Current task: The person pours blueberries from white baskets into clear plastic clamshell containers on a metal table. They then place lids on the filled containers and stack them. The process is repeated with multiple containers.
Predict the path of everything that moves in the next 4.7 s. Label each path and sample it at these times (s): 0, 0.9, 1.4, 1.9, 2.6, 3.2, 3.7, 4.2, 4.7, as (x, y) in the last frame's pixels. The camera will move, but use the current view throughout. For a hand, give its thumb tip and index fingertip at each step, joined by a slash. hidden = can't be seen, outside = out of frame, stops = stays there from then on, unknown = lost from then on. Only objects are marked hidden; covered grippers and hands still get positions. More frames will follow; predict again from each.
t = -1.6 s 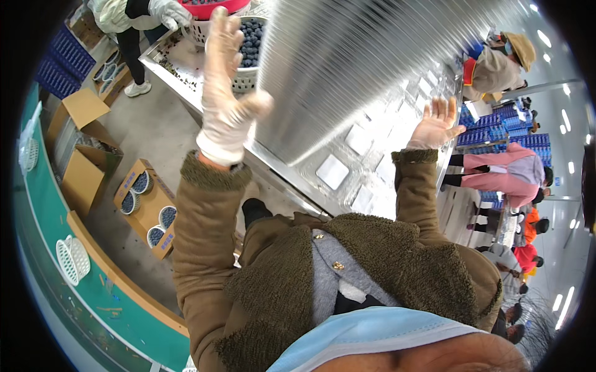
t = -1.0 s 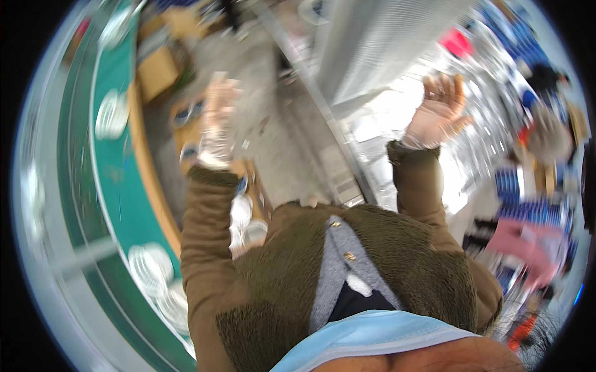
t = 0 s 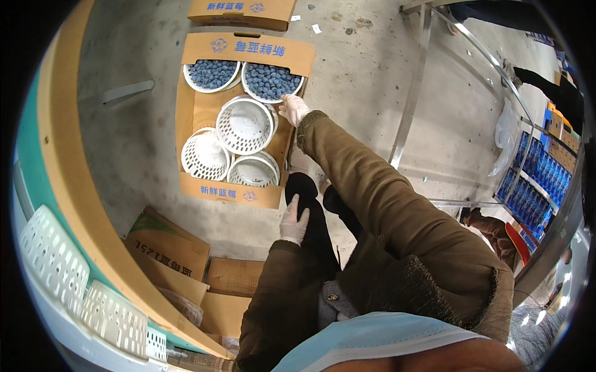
white basket of blueberries: (272, 80) (274, 85) (269, 127) (338, 101) (341, 113) (472, 206) (468, 338) (500, 303) (495, 322)
empty white basket: (245, 126) (226, 131) (182, 161) (259, 112) (262, 76) hidden hidden hidden hidden
left hand: (308, 210)/(296, 195) (236, 160)/(240, 159) (208, 180)/(210, 167) (270, 128)/(272, 129) (278, 98)/(278, 81) (435, 313)/(439, 309) outside (470, 355)/(470, 355) (478, 339)/(490, 320)
right hand: (281, 96)/(281, 97) (288, 104)/(285, 103) (293, 148)/(289, 134) (358, 136)/(357, 122) (356, 150)/(356, 135) (483, 296)/(490, 260) outside/(469, 362) (503, 365)/(511, 363) (510, 343)/(514, 338)

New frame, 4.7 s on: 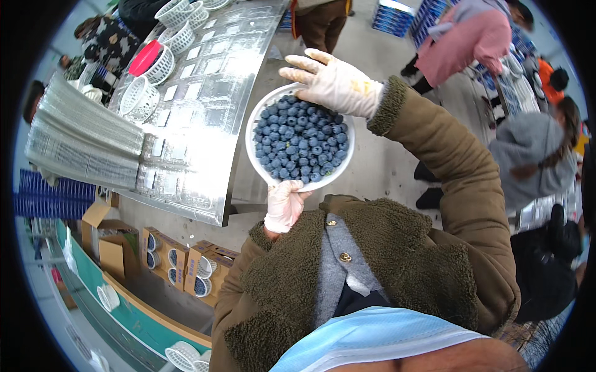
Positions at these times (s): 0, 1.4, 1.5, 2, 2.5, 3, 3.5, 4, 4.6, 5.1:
white basket of blueberries: (300, 139) (343, 135) (364, 141) (365, 29) (352, 23) (349, 33) (344, 36) (342, 33) (334, 26) (304, 21)
left hand: (295, 182)/(288, 161) (359, 188)/(361, 189) (374, 198)/(373, 198) (353, 53)/(338, 40) (342, 59)/(313, 53) (343, 56)/(314, 47) (333, 56)/(306, 48) (326, 48)/(305, 40) (320, 37)/(300, 23) (267, 49)/(264, 41)
right hand: (312, 97)/(304, 93) (359, 35)/(318, 5) (419, 93)/(370, 58) (400, 48)/(382, 24) (381, 49)/(380, 27) (379, 56)/(376, 37) (376, 58)/(371, 34) (374, 55)/(370, 30) (366, 47)/(365, 24) (337, 39)/(345, 7)

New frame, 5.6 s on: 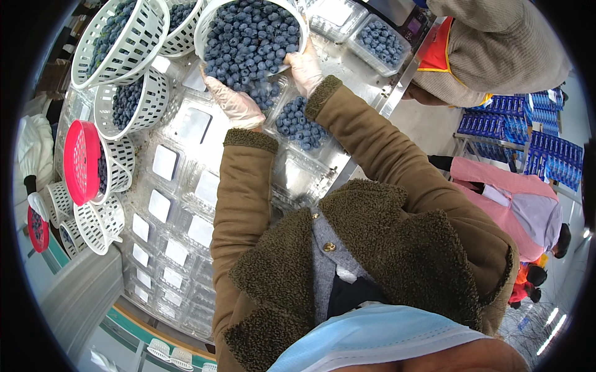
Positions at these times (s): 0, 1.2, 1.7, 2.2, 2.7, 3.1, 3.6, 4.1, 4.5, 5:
white basket of blueberries: (251, 39) (248, 72) (260, 132) (249, 126) (226, 116) (211, 113) (208, 104) (206, 98) (195, 101) (209, 178)
left hand: (211, 77)/(204, 61) (232, 120)/(200, 108) (235, 191)/(223, 165) (221, 175)/(209, 162) (193, 164)/(189, 148) (182, 161)/(181, 143) (180, 157)/(180, 139) (174, 147)/(178, 129) (166, 145)/(166, 134) (207, 245)/(190, 211)
right hand: (283, 58)/(302, 21) (295, 94)/(297, 49) (308, 147)/(303, 103) (298, 141)/(295, 85) (275, 126)/(271, 79) (256, 116)/(245, 78) (257, 113)/(249, 62) (244, 105)/(240, 76) (237, 107)/(235, 79) (266, 176)/(244, 126)

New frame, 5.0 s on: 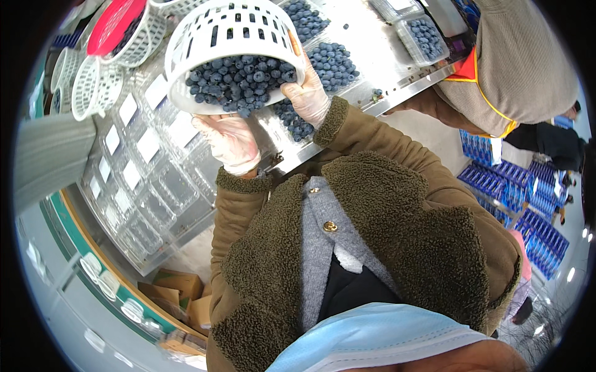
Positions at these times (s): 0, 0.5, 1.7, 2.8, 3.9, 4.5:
white basket of blueberries: (236, 60) (222, 76) (202, 42) (202, 39) (274, 28) (421, 158)
left hand: (194, 125)/(195, 93) (195, 138)/(187, 121) (163, 92)/(172, 69) (183, 76)/(164, 73) (213, 28)/(209, 6) (225, 125)/(226, 106)
right hand: (288, 87)/(296, 28) (273, 96)/(269, 45) (247, 50)/(240, 18) (233, 46)/(245, 17) (310, 66)/(324, 29) (413, 197)/(422, 168)

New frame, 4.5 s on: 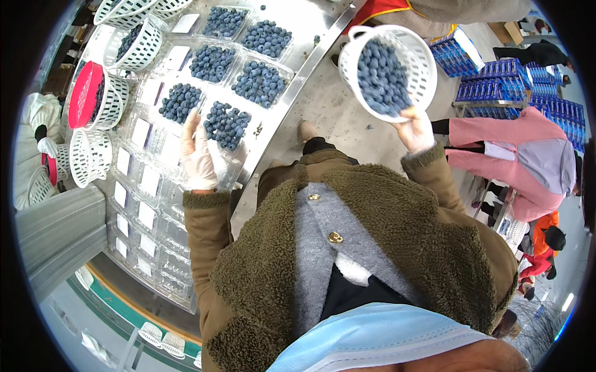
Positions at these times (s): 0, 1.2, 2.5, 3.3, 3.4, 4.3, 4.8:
white basket of blueberries: (388, 73) (398, 71) (399, 48) (395, 29) (388, 21) (339, 5) outside
left hand: (199, 125)/(194, 110) (261, 104)/(263, 88) (307, 37)/(311, 32) (260, 9)/(263, 6) (256, 14)/(257, 8) (82, 102)/(74, 104) (98, 106)/(89, 103)
right hand: (402, 109)/(397, 82) (408, 100)/(409, 81) (412, 77)/(410, 60) (412, 58)/(410, 40) (406, 50)/(404, 32) (369, 33)/(361, 10) (359, 26)/(352, 2)

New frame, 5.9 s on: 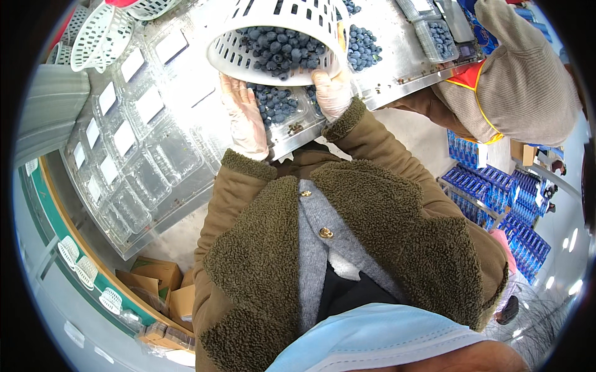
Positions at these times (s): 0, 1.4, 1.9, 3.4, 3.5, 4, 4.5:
white basket of blueberries: (279, 40) (368, 32) (375, 44) (364, 33) (342, 30) (182, 48) (189, 36)
left hand: (223, 93)/(225, 70) (247, 38)/(256, 27) (304, 27)/(279, 7) (271, 92)/(276, 61) (238, 114)/(233, 72) (140, 87)/(155, 65) (141, 87)/(159, 64)
right hand: (313, 71)/(320, 40) (378, 81)/(396, 53) (390, 83)/(416, 58) (371, 73)/(389, 48) (356, 67)/(383, 34) (231, 51)/(234, 15) (223, 43)/(236, 2)

